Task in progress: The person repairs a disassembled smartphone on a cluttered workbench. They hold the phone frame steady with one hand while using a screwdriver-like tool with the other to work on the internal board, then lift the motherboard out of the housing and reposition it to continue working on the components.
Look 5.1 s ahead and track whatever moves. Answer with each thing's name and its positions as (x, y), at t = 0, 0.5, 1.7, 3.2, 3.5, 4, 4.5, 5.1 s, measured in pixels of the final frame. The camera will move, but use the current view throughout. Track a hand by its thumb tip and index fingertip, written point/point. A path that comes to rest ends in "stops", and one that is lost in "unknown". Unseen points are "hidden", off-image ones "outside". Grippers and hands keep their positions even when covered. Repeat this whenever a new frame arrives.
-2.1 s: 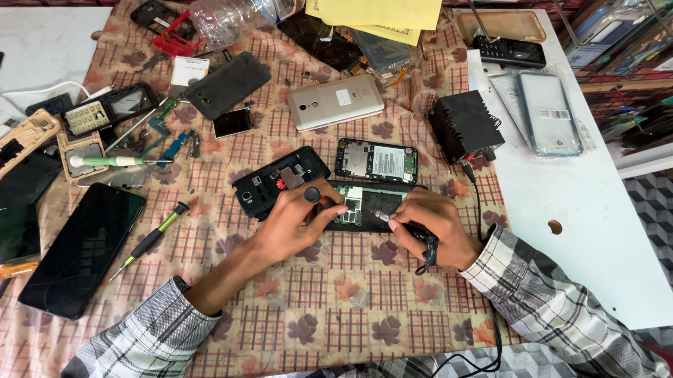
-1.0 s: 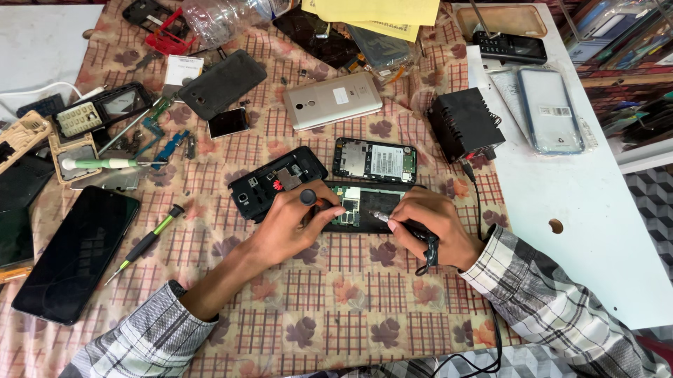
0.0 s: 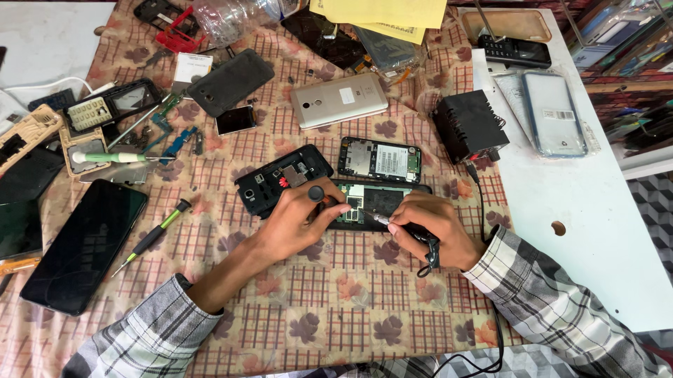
black corded soldering iron: (411, 229) (415, 235) (407, 241) (403, 222) (403, 217) (407, 217) stops
right hand: (391, 228)/(399, 229) (394, 233)/(405, 235) (388, 240)/(394, 239) (385, 224)/(388, 219) (386, 218)/(391, 214) (386, 217)/(392, 214) stops

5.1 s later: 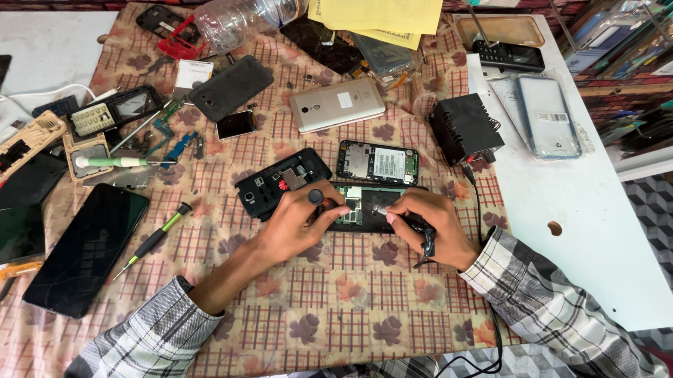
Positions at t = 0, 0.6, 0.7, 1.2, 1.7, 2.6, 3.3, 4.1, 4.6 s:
right hand: (390, 217)/(394, 215) (383, 219)/(382, 211) (385, 219)/(383, 211) (381, 224)/(374, 208) (385, 223)/(381, 209) (400, 210)/(395, 200) (395, 209)/(396, 211) (388, 224)/(388, 217) (389, 222)/(389, 218)

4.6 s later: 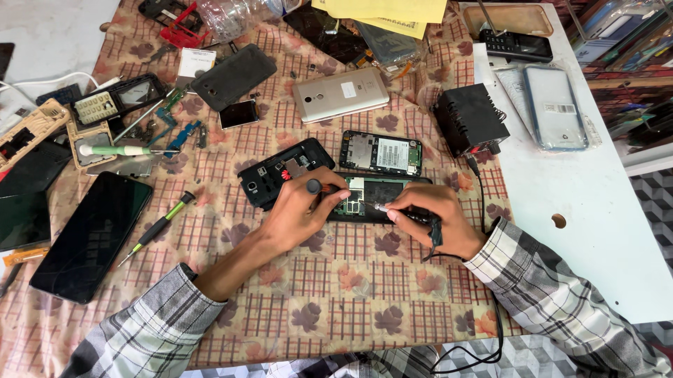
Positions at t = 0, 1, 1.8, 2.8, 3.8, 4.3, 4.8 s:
black corded soldering iron: (411, 213) (459, 171) (463, 168) (451, 180) (453, 178) (436, 189) (423, 198)
orange and black screwdriver: (322, 189) (349, 204) (348, 191) (338, 237) (336, 228) stops
green phone motherboard: (353, 196) (353, 196) (356, 201) (352, 215) (357, 201) (361, 197) (361, 195)
left hand: (345, 195)/(341, 189) (348, 214)/(351, 191) (352, 218)/(356, 184) (352, 233)/(354, 190) (349, 216)/(349, 191) (354, 222)/(349, 197) (351, 224)/(346, 201)
right hand: (391, 214)/(391, 210) (441, 168)/(441, 169) (448, 163)/(446, 164) (434, 177)/(430, 179) (434, 174)/(431, 177) (415, 188)/(412, 184) (403, 200)/(400, 195)

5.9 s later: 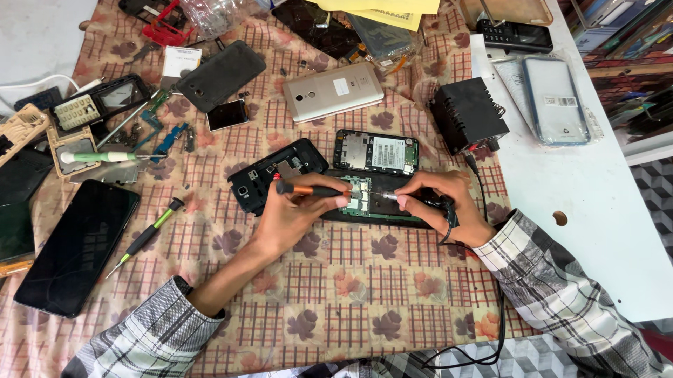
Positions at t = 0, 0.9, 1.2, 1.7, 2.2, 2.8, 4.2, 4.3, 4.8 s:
right hand: (401, 201)/(398, 196) (412, 191)/(414, 190) (411, 193)/(406, 188) (410, 194)/(403, 190) (408, 197)/(401, 189) (408, 199)/(406, 200) (410, 201)/(406, 200) (405, 208)/(403, 204) (398, 206)/(401, 205)

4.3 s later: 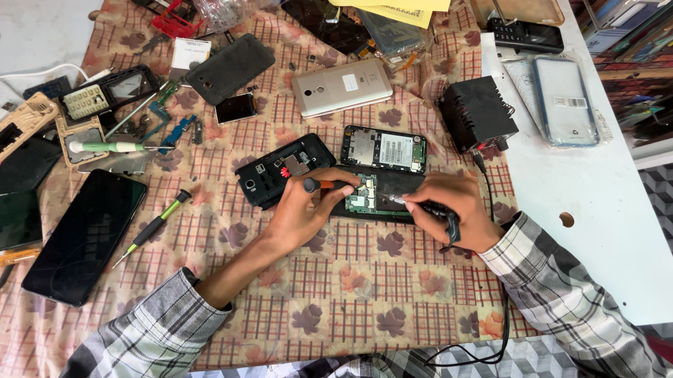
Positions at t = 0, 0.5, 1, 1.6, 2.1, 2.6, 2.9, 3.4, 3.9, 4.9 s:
black corded soldering iron: (427, 206) (425, 203) (421, 210) (396, 235) (416, 218) (427, 203) (425, 203) (427, 203) (427, 207) (423, 215)
right hand: (409, 206)/(408, 202) (402, 204)/(405, 204) (401, 211)/(401, 205) (401, 234)/(390, 225) (397, 218)/(399, 215) (408, 203)/(406, 205) (407, 205)/(401, 202) (410, 204)/(406, 204) (407, 207)/(402, 205) (403, 215)/(402, 208)

